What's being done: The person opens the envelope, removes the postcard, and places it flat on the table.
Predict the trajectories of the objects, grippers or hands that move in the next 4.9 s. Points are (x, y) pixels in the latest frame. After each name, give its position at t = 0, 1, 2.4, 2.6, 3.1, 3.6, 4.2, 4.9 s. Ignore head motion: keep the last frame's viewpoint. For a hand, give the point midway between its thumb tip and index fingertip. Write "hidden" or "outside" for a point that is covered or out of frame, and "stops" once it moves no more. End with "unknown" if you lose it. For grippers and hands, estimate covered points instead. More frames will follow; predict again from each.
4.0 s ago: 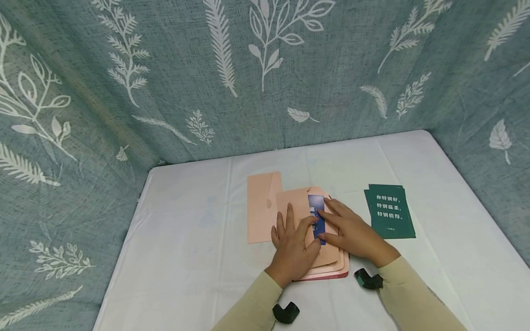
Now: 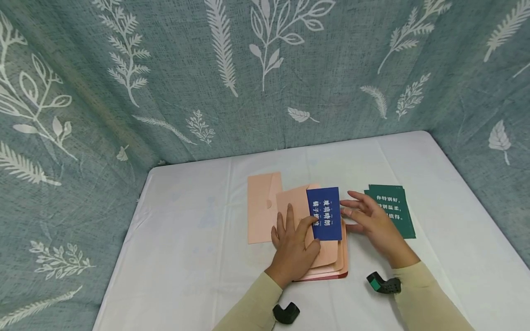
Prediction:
blue postcard with white text: (324, 214) (324, 213) (328, 212) (329, 211) (333, 208) (338, 206) (344, 205) (356, 202)
right hand: (333, 199) (329, 203) (330, 206) (332, 204) (336, 204) (341, 204) (349, 203) (360, 200)

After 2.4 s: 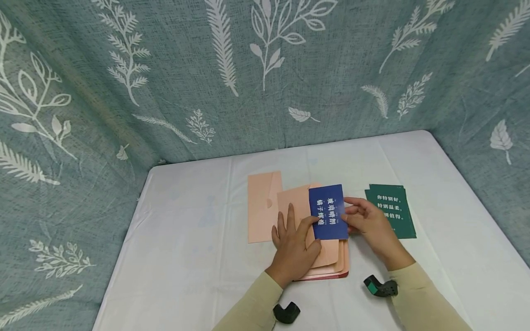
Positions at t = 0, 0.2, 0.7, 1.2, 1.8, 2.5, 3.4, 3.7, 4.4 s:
blue postcard with white text: (328, 212) (330, 211) (333, 208) (338, 207) (345, 205) (357, 202) (380, 197) (386, 197) (391, 204)
right hand: (330, 206) (333, 205) (336, 204) (342, 204) (349, 203) (361, 200) (383, 197) (390, 197) (394, 204)

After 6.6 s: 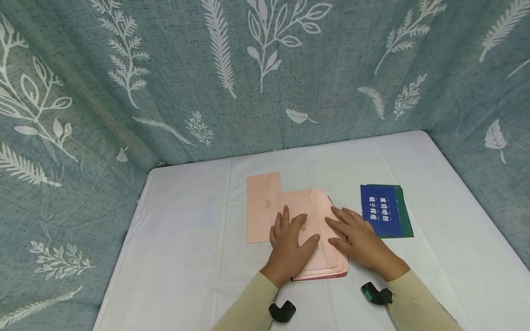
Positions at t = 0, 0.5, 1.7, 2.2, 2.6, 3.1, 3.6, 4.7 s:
pink envelope: (264, 207) (264, 207) (264, 207) (270, 207) (272, 206) (272, 204) (269, 204) (252, 200)
left hand: (301, 223) (280, 210) (231, 201) (234, 203) (243, 206) (255, 205) (248, 207) (227, 206)

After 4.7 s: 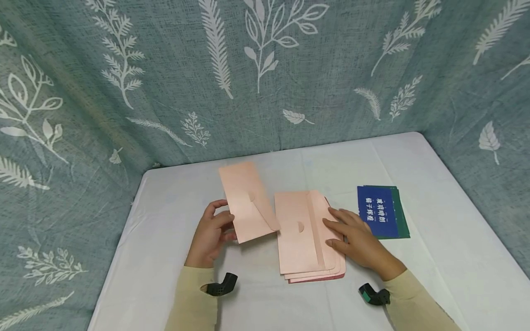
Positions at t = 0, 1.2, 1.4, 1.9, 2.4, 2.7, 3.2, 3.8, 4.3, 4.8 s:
pink envelope: (248, 201) (297, 229) (298, 229) stops
left hand: (223, 207) (268, 230) (268, 229) (266, 223) (288, 234) (290, 239) unknown

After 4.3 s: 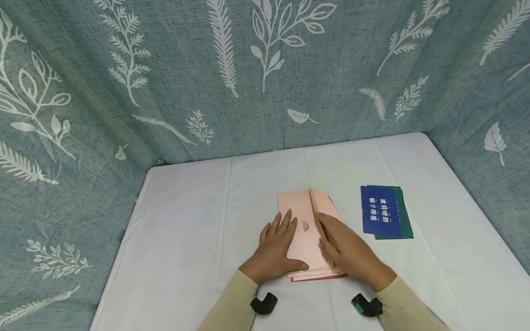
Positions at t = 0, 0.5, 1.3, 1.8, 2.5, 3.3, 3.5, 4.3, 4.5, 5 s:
right hand: (306, 224) (314, 220) (318, 219) (318, 223) (318, 223) unknown

